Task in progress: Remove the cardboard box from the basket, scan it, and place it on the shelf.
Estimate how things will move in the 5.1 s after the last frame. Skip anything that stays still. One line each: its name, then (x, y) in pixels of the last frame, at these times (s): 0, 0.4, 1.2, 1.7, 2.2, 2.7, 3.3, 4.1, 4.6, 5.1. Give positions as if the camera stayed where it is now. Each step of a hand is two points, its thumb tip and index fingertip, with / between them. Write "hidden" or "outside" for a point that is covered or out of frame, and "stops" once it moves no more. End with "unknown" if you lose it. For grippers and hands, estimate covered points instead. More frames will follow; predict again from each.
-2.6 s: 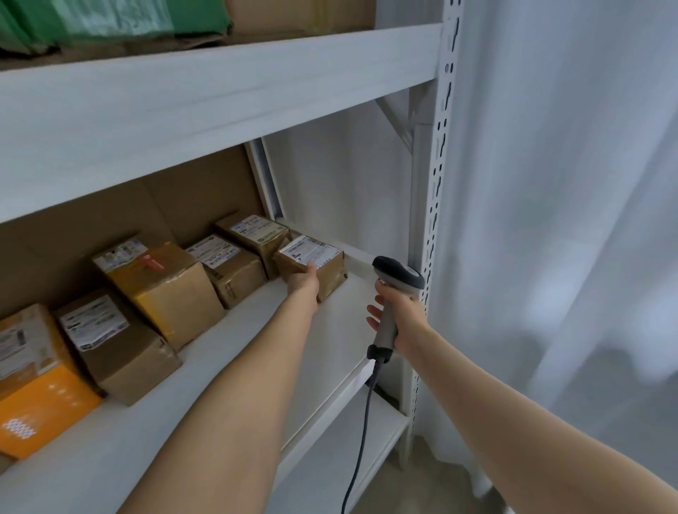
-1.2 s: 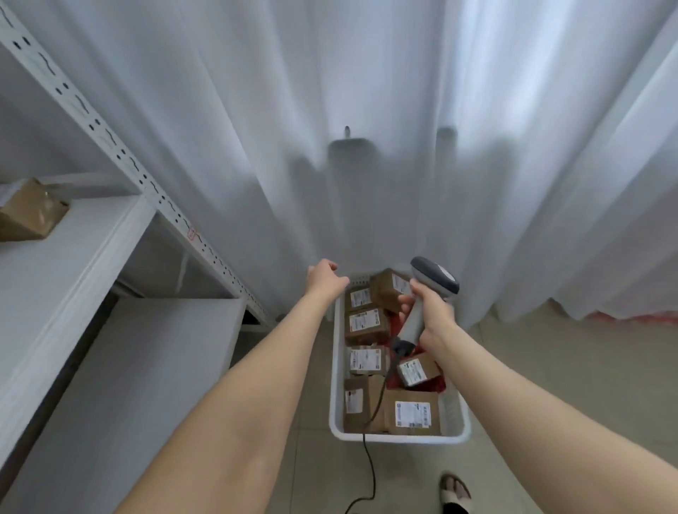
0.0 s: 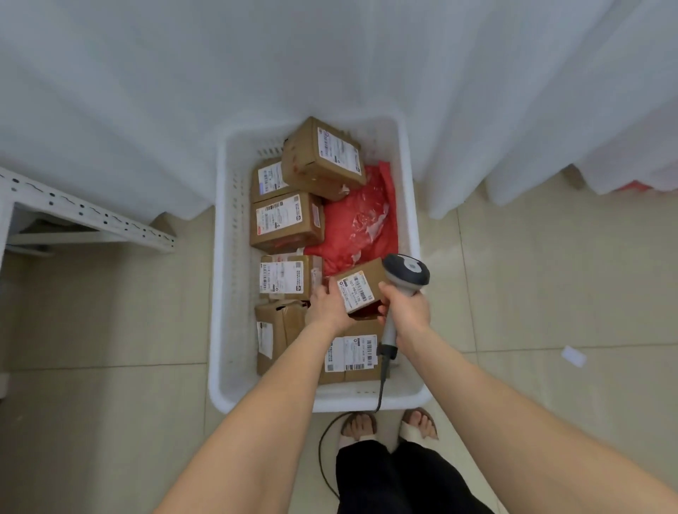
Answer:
handheld barcode scanner: (399, 294) (388, 283) (409, 245) hidden hidden hidden hidden hidden hidden hidden
small cardboard box with label at one end: (361, 287) (363, 285) (310, 230) hidden hidden hidden hidden hidden hidden hidden
left hand: (361, 320)/(331, 275) (364, 310)/(339, 261) (278, 293)/(257, 188) unknown
right hand: (379, 285)/(385, 290) (369, 274)/(376, 279) (371, 217)/(393, 234) unknown

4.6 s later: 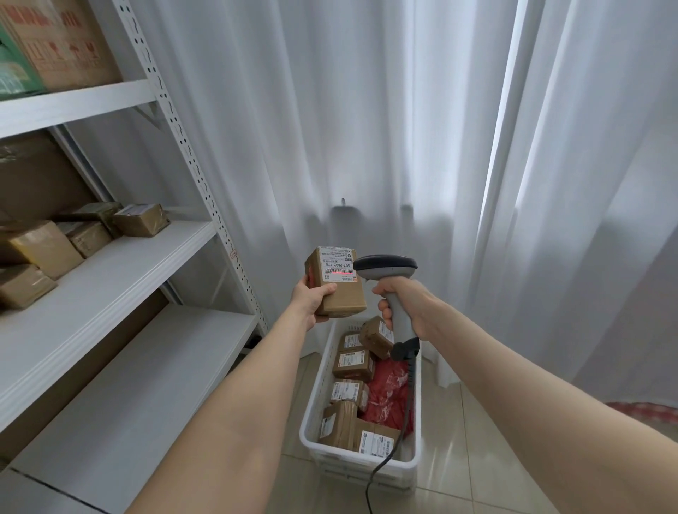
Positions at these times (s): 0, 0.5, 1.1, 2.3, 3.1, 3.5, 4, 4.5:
handheld barcode scanner: (394, 293) (376, 286) (261, 296) (173, 227) (168, 225) (174, 227) (249, 258) (359, 295)
small cardboard box with label at one end: (336, 281) (319, 281) (214, 309) (124, 243) (126, 237) stops
left hand: (336, 287)/(320, 275) (314, 287)/(302, 284) (186, 293)/(196, 297) (115, 228)/(109, 245) (139, 232)/(104, 227) (130, 231)/(108, 227) (194, 245)/(195, 240) (307, 284)/(306, 279)
right hand: (373, 294)/(374, 296) (354, 282)/(357, 284) (231, 272)/(239, 294) (156, 221)/(163, 226) (154, 222)/(159, 225) (159, 223)/(164, 226) (236, 251)/(241, 254) (347, 287)/(349, 291)

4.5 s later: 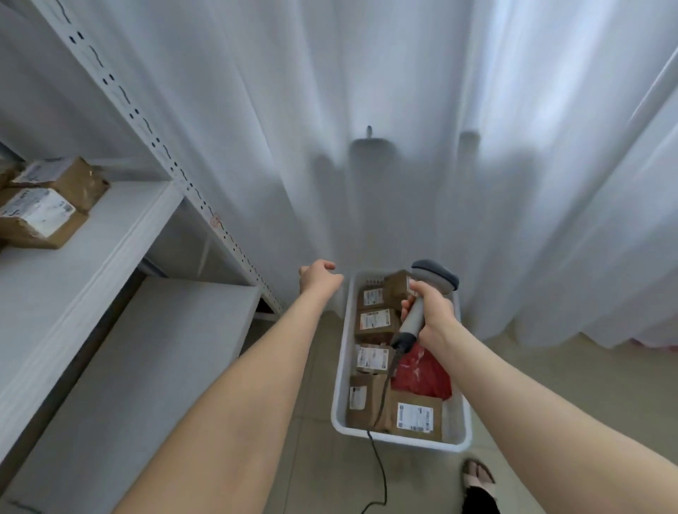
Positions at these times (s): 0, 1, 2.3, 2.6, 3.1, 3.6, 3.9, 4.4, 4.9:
handheld barcode scanner: (424, 298) (442, 307) (468, 299) (482, 285) (562, 337) (656, 413) (632, 431) (604, 429) (557, 441)
larger cardboard box with two white labels: (399, 289) (399, 289) (416, 282) (429, 278) (491, 305) (563, 378) (530, 390) (468, 374) (405, 346)
left hand: (336, 276)/(332, 266) (410, 298)/(391, 297) (407, 269)/(393, 266) (416, 257)/(413, 254) (504, 293)/(452, 269) (580, 442)/(502, 345) (541, 440)/(477, 360) (469, 407)/(422, 342) (417, 370)/(361, 325)
right hand: (404, 284)/(408, 291) (431, 297)/(432, 302) (454, 290)/(458, 296) (463, 276)/(461, 278) (529, 329)/(517, 319) (611, 409)/(595, 385) (585, 426)/(577, 400) (555, 430)/(557, 418) (514, 445)/(509, 433)

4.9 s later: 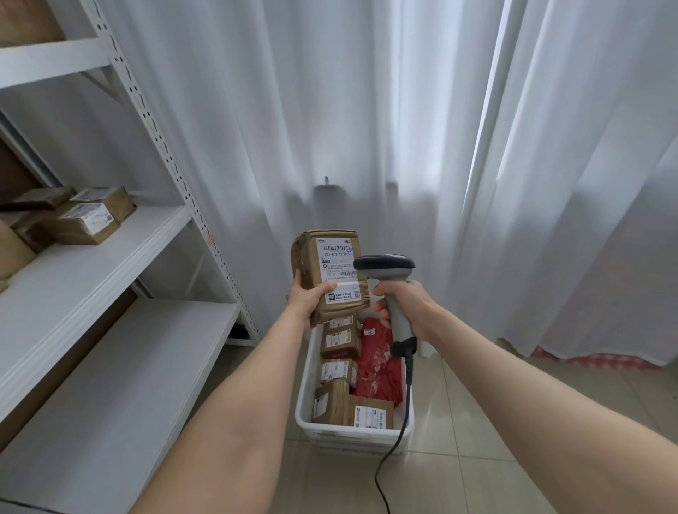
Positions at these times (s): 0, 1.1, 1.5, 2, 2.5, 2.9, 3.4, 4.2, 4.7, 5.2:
handheld barcode scanner: (392, 293) (386, 279) (336, 271) (173, 260) (112, 229) (113, 213) (114, 212) (114, 212) (174, 216) (298, 233)
larger cardboard box with two white labels: (331, 274) (326, 275) (264, 267) (111, 256) (25, 253) (40, 242) (59, 246) (69, 244) (56, 245) (56, 245)
left hand: (336, 283)/(308, 270) (327, 286)/(303, 272) (254, 273)/(241, 274) (82, 256)/(90, 274) outside (21, 219)/(21, 248) (39, 220)/(41, 247) (27, 217)/outside (133, 211)/(127, 206) (259, 219)/(257, 213)
right hand: (372, 295)/(373, 294) (363, 278)/(363, 280) (313, 271)/(325, 266) (137, 267)/(149, 256) (75, 230)/(97, 227) (89, 213)/(104, 214) (92, 213)/(103, 215) (89, 210)/(105, 213) (155, 212)/(160, 215) (282, 222)/(287, 227)

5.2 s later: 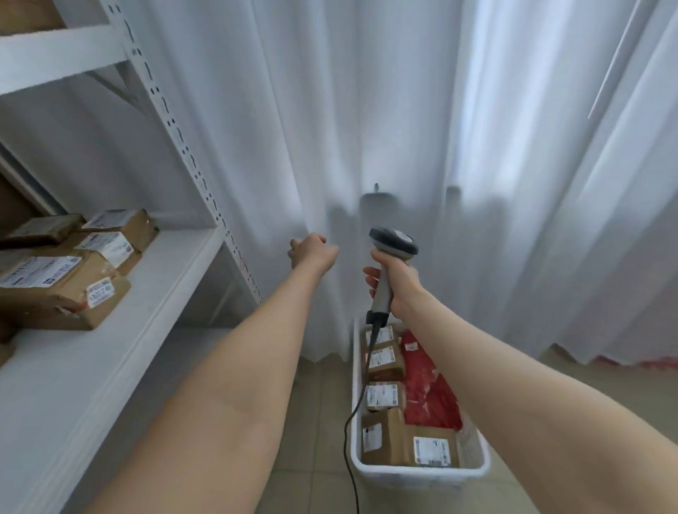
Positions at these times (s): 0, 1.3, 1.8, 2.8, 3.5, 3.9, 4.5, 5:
handheld barcode scanner: (389, 268) (451, 359) (420, 383) (440, 349) (478, 284) (523, 275) (608, 299) (584, 322)
small cardboard box with large white label: (385, 396) (385, 396) (389, 398) (407, 348) (431, 264) (461, 253) (494, 281) (451, 292)
left hand: (328, 249)/(321, 240) (411, 360)/(401, 355) (385, 387)/(377, 387) (396, 329)/(393, 330) (437, 238)/(411, 233) (477, 257)/(454, 244) (519, 314)/(471, 271) (469, 321)/(434, 287)
right hand: (368, 255)/(372, 260) (437, 348)/(435, 357) (409, 378)/(412, 385) (426, 343)/(429, 349) (457, 276)/(459, 277) (498, 267)/(494, 266) (579, 293)/(571, 297) (553, 320)/(551, 324)

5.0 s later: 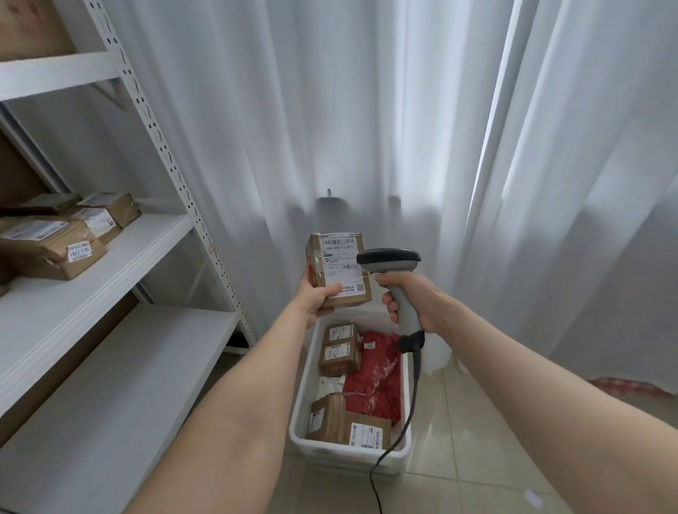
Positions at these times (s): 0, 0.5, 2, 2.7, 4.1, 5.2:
handheld barcode scanner: (397, 286) (390, 284) (332, 253) (174, 250) (75, 246) (172, 233)
small cardboard box with large white label: (339, 270) (331, 269) (295, 258) (133, 263) (54, 290) (48, 287)
left hand: (342, 290)/(324, 264) (331, 289)/(314, 264) (283, 273)/(266, 258) (95, 263)/(100, 272) outside (128, 225)/(119, 216)
right hand: (374, 283)/(376, 287) (369, 285)/(370, 287) (309, 247)/(312, 248) (141, 253)/(153, 250) (44, 245)/(66, 248) (150, 227)/(160, 232)

